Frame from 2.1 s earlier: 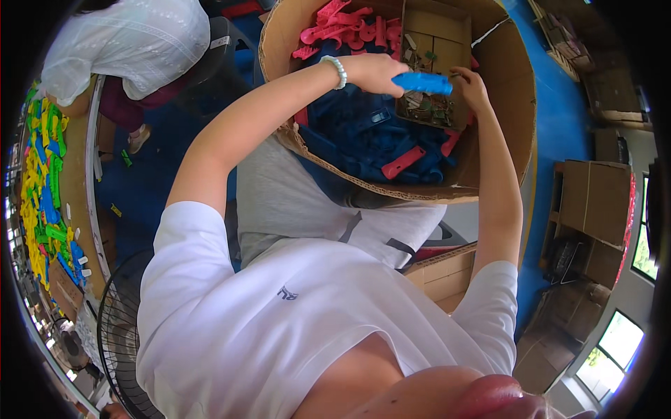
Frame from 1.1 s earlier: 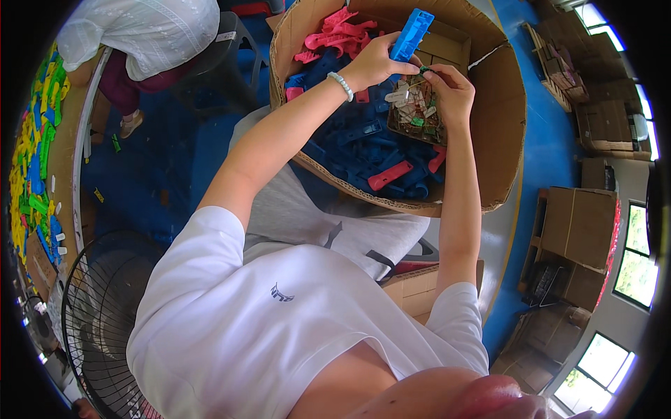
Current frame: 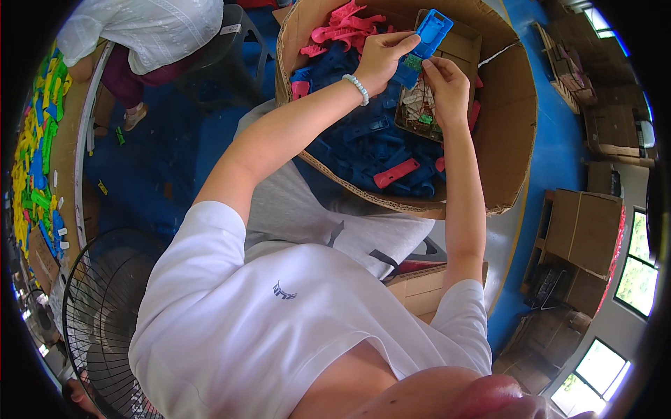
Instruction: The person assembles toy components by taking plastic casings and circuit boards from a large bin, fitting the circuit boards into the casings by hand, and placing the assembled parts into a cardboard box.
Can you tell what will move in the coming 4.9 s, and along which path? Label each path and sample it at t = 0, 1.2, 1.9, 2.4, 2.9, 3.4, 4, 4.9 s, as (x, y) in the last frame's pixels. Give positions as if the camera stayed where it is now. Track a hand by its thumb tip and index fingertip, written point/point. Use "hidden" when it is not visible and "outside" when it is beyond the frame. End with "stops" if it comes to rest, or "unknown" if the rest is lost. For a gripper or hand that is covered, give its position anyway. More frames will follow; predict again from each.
blue plastic casing: (421, 48) (435, 48) (435, 53) (437, 52) (437, 53) (435, 54) stops
green circuit board with wires: (413, 63) (427, 63) (428, 67) (430, 67) (431, 66) (429, 67) stops
left hand: (417, 39)/(417, 33) (424, 51)/(433, 38) (422, 56)/(433, 46) (426, 58)/(436, 46) (426, 58)/(436, 44) (425, 56)/(436, 46) (425, 59)/(439, 47) (421, 63)/(433, 49)
right hand: (426, 62)/(425, 58) (443, 61)/(446, 56) (440, 65)/(445, 61) (448, 64)/(447, 60) (443, 64)/(447, 59) (442, 64)/(444, 60) (447, 69)/(449, 62) (446, 70)/(445, 64)

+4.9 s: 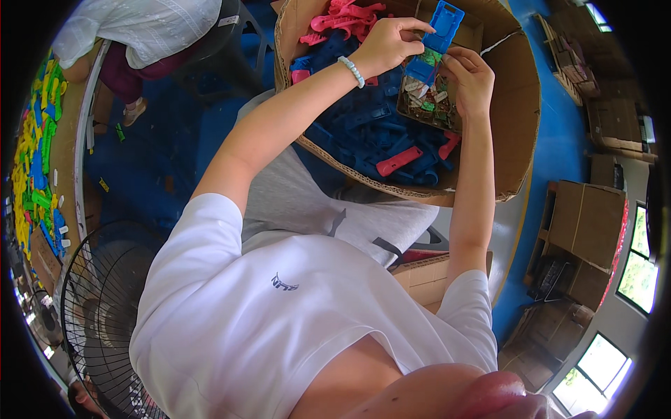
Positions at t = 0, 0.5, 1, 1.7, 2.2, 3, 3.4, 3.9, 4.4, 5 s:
blue plastic casing: (435, 44) (435, 43) (436, 45) (429, 39) (411, 19) (425, 59) (425, 61) (435, 63) (431, 49) (437, 54)
green circuit board with wires: (430, 58) (429, 55) (430, 56) (423, 49) (410, 32) (414, 72) (416, 72) (424, 73) (418, 62) (463, 133)
left hand: (422, 48)/(434, 34) (419, 47)/(433, 32) (422, 48)/(435, 35) (422, 25)/(434, 25) (401, 7)/(417, 7) (430, 44)/(430, 59) (431, 45)/(435, 66) (438, 42)/(447, 66) (429, 35)/(426, 42) (429, 51)/(423, 39)
right hand: (447, 56)/(446, 49) (447, 55)/(445, 49) (446, 57)/(446, 52) (442, 51)/(451, 46) (417, 64)/(417, 59) (464, 46)/(464, 41) (459, 45)/(460, 36) (462, 51)/(462, 38) (451, 55)/(446, 33) (441, 50)/(448, 39)

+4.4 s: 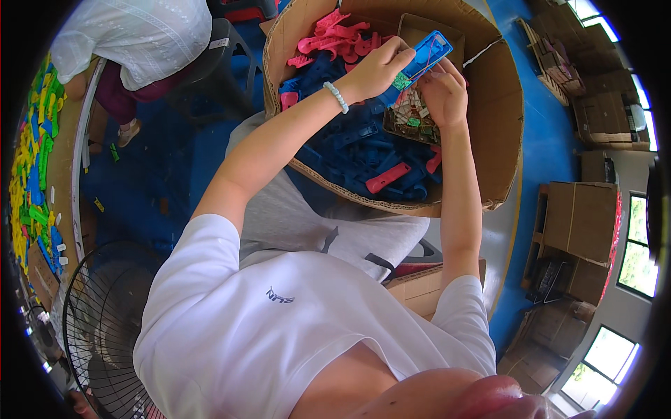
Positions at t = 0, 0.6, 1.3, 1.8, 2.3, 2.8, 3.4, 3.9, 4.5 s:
blue plastic casing: (414, 67) (419, 72) (506, 253) (444, 300) (450, 287) stops
green circuit board with wires: (402, 81) (447, 147) (489, 241) (445, 295) (450, 286) stops
blue plastic casing: hidden hidden hidden hidden hidden hidden (397, 132) (371, 37) (387, 41)
left hand: (411, 53)/(409, 61) (411, 69)/(406, 58) (477, 206)/(505, 178) (432, 123)/(443, 114) (370, 146)/(378, 145) (388, 151)/(394, 148) (392, 132)/(408, 132) outside/(386, 9) (405, 11)/(408, 18)
right hand: (433, 72)/(428, 50) (423, 68)/(430, 56) (502, 250)/(515, 248) (437, 306)/(435, 306) (433, 299)/(435, 297) (435, 286)/(438, 282) (525, 198)/(529, 191) (423, 92)/(432, 87) (465, 64)/(464, 56)

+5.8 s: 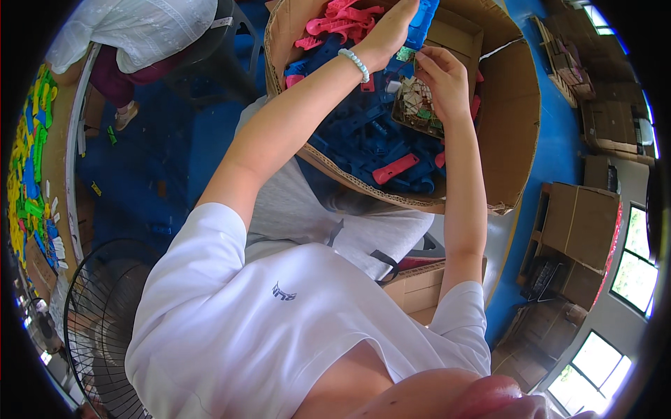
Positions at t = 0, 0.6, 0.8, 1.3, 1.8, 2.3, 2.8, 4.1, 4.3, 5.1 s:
blue plastic casing: (416, 29) (433, 41) (437, 46) (438, 49) (441, 48) (426, 35) (418, 25) (438, 79) (441, 80) (433, 65)
green circuit board with wires: (405, 54) (426, 54) (430, 56) (432, 58) (435, 58) (425, 45) (417, 38) (430, 88) (428, 89) (423, 77)
left hand: outside/(426, 6) (427, 39)/(436, 25) (431, 45)/(447, 31) (432, 44)/(449, 30) (433, 45)/(450, 33) (425, 25)/(438, 8) (417, 13)/outside (445, 58)/(458, 59) (444, 54)/(458, 76) (439, 45)/(443, 69)
right hand: (420, 55)/(418, 50) (442, 56)/(440, 53) (446, 58)/(445, 56) (451, 60)/(449, 56) (451, 60)/(453, 56) (443, 60)/(439, 54) (408, 90)/(399, 77) (472, 61)/(473, 50) (469, 68)/(472, 49) (451, 66)/(443, 52)

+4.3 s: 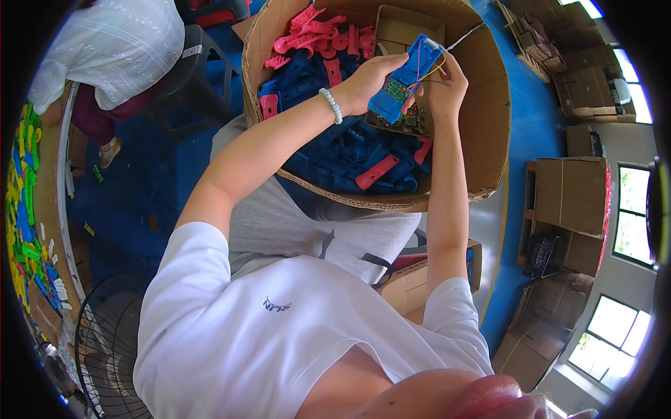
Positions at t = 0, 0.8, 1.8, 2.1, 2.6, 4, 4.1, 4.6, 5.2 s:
blue plastic casing: (406, 80) (397, 66) (401, 79) (425, 204) (430, 282) stops
green circuit board with wires: (395, 90) (389, 79) (391, 91) (422, 204) (433, 279) (435, 275) (435, 275) (435, 275) hidden
pink plastic casing: hidden hidden hidden hidden hidden (389, 69) (367, 54) (371, 44) (383, 31)
green circuit board with wires: hidden hidden hidden hidden hidden hidden hidden (437, 77) (403, 55)
left hand: (405, 54)/(422, 73) (399, 46)/(407, 68) (406, 62)/(407, 75) (401, 64)/(403, 69) (391, 77)/(393, 79) (424, 58)/(418, 57) (392, 21)/(389, 21) (394, 46)/(384, 24) (395, 55)/(392, 32)
right hand: (432, 63)/(432, 45) (414, 64)/(405, 52) (416, 65)/(418, 56) unknown

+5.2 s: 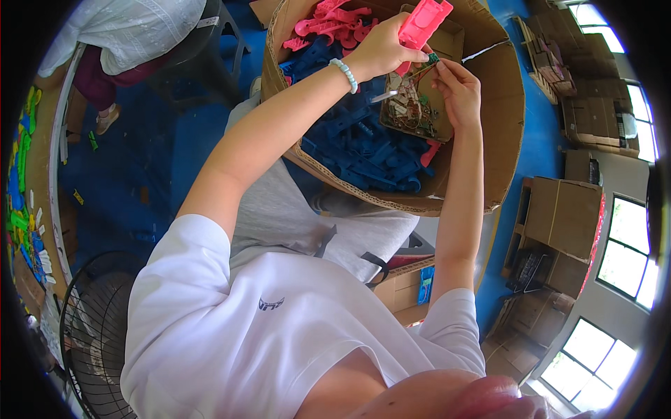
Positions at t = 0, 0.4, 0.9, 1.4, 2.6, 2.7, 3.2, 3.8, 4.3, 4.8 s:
pink plastic casing: (418, 31) (408, 30) (420, 50) (426, 52) (427, 58) (428, 59) (431, 56) stops
green circuit board with wires: (432, 59) (427, 57) (410, 61) (415, 61) (419, 66) (422, 67) (424, 68) (425, 68) (430, 62) (427, 64)
left hand: (427, 58)/(427, 34) (428, 49)/(425, 25) (417, 40)/(422, 31) (417, 48)/(425, 31) (419, 51)/(429, 37) (421, 51)/(430, 37) (421, 56)/(434, 34) (422, 54)/(434, 39) (423, 66)/(433, 53) (420, 54)/(428, 49)
right hand: (440, 65)/(435, 60) (439, 65)/(438, 59) (423, 62)/(420, 59) (427, 63)/(429, 62) (436, 67)/(442, 59) (435, 67)/(442, 60) (439, 67)/(446, 59) (440, 67)/(440, 58) (447, 66)/(446, 57) (442, 65)/(446, 56)

